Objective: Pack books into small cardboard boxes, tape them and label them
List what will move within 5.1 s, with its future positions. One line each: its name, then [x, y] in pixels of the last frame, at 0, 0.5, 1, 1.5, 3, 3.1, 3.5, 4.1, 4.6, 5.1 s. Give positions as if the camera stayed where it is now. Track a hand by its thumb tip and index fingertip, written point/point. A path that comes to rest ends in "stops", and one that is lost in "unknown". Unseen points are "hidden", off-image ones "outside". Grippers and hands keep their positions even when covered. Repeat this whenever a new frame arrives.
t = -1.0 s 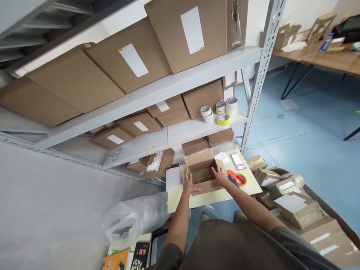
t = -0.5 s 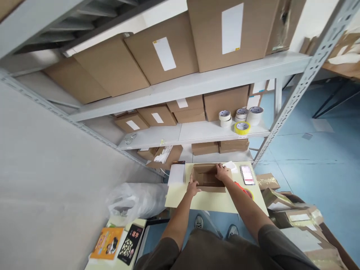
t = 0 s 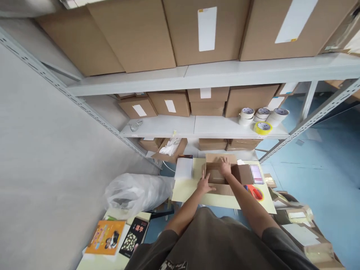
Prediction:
books with white sheet on top: [184, 167] [184, 167] [184, 168] [183, 170] [227, 169] [225, 168] [223, 175] [223, 175] [223, 175] hidden
left hand: [216, 189]/[209, 174] [182, 173]/[180, 168] [178, 174]/[177, 171] [175, 174]/[176, 172] [232, 180]/[228, 181] [231, 179]/[228, 183] [206, 175]/[205, 174] [216, 181]/[212, 172] [207, 197]/[211, 180] [207, 177]/[202, 172]
right hand: [219, 166]/[220, 158] [189, 167]/[193, 161] unknown

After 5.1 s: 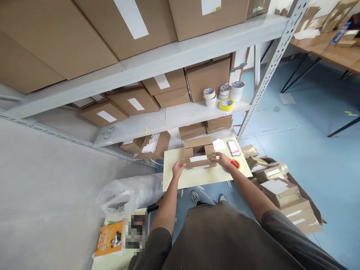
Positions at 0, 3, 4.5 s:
small cardboard box: [200, 154] [199, 160] [199, 161]
orange and blue tape dispenser: [234, 164] hidden [201, 159]
left hand: [186, 163]/[182, 160] [187, 157]/[184, 155] [197, 154]/[197, 155]

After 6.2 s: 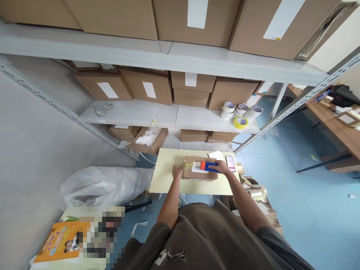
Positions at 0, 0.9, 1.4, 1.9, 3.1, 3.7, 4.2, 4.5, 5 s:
small cardboard box: [199, 168] [197, 167] [185, 164] [178, 167] [205, 166] [186, 164] [199, 169] [205, 172] [205, 171]
orange and blue tape dispenser: [209, 167] [230, 166] [199, 163] [183, 159] [232, 175] [188, 160] [196, 168] [210, 171] [205, 168]
left hand: [183, 164]/[180, 164] [185, 161]/[185, 163] [169, 158]/[169, 160] [174, 153]/[173, 154] [199, 157]/[198, 158] [177, 152]/[178, 154] unknown
right hand: [209, 166]/[215, 168] [227, 164]/[234, 167] [197, 161]/[206, 165] [182, 160]/[190, 162] [234, 174]/[240, 180] [190, 161]/[195, 165] [197, 167]/[201, 169] [213, 171]/[217, 174] unknown

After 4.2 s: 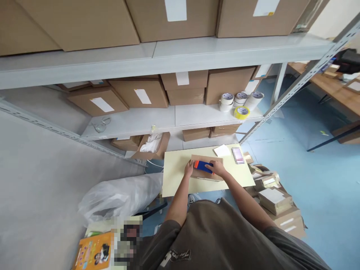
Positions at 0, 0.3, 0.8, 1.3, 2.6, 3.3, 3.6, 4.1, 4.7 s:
small cardboard box: [207, 167] [214, 168] [213, 167] hidden [194, 165] [194, 163] [195, 165] [195, 165] [197, 154]
orange and blue tape dispenser: [204, 167] [218, 168] [213, 166] [207, 163] [227, 162] [210, 163] [223, 168] [228, 168] [228, 168]
right hand: [205, 165]/[209, 167] [222, 167]/[226, 170] unknown

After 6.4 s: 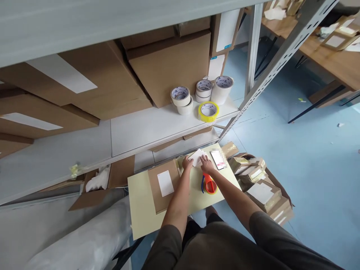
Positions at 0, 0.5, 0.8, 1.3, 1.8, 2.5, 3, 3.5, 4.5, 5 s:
white shipping label: [197, 157] [197, 159] [199, 161] [214, 158] [222, 158] [188, 174] [176, 181] [177, 182] [191, 189] [169, 200]
right hand: [203, 166]/[200, 157] [205, 166]/[201, 158] [202, 168]/[200, 158] [211, 162]/[209, 160] [220, 157]/[221, 157] [197, 178]/[195, 170] [192, 190]/[192, 189] [193, 191]/[193, 191] [193, 196]/[193, 195] [176, 203]/[182, 201]

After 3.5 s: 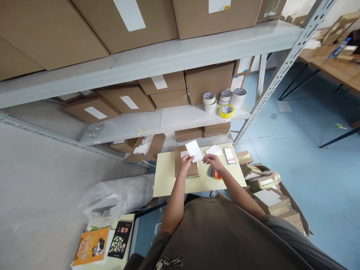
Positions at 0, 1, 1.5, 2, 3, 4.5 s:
white shipping label: [194, 151] [203, 153] [188, 156] [159, 158] [165, 156] [180, 168]
left hand: [195, 156]/[194, 158] [197, 155]/[201, 159] [185, 156]/[190, 159] unknown
right hand: [204, 158]/[204, 160] [204, 156]/[204, 159] [193, 157]/[196, 160] [159, 159]/[164, 157] [163, 160]/[168, 163] [185, 174]/[184, 168]

